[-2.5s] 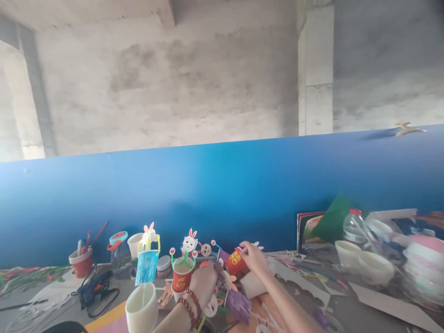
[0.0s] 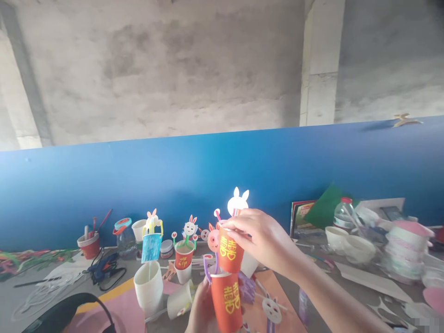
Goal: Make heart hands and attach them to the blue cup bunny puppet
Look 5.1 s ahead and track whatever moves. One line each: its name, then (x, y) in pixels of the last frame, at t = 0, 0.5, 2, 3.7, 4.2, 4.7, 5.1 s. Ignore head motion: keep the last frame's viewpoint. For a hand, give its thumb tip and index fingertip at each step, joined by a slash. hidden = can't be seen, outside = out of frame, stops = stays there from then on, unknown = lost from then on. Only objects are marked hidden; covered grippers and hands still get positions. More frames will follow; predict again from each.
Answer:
red cup puppet with white bunny and heart hands: (230, 250) (222, 265) (227, 271) hidden (174, 255) (182, 251) (214, 216)
red cup puppet with purple arms: (226, 301) (221, 308) (214, 300) hidden (179, 289) (187, 288) (218, 244)
purple cup bunny puppet with blue arms: hidden hidden hidden (215, 235) (225, 226) (232, 227) (241, 223)
left hand: (209, 277)/(232, 278) (208, 295)/(219, 264) (224, 302)/(217, 264) unknown
right hand: (229, 229)/(222, 233) (227, 239)/(214, 244) (228, 259)/(242, 271) (215, 237)/(217, 235) (225, 226)/(228, 227) (238, 226)/(237, 230) (247, 224)/(246, 227)

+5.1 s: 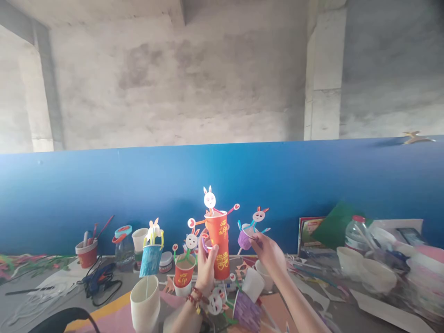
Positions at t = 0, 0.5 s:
red cup puppet with white bunny and heart hands: (217, 229) (232, 237)
red cup puppet with purple arms: (221, 261) (237, 265)
left hand: (213, 242)/(204, 232) (230, 246)/(225, 234)
right hand: (252, 240)/(251, 243) (245, 245)/(243, 249)

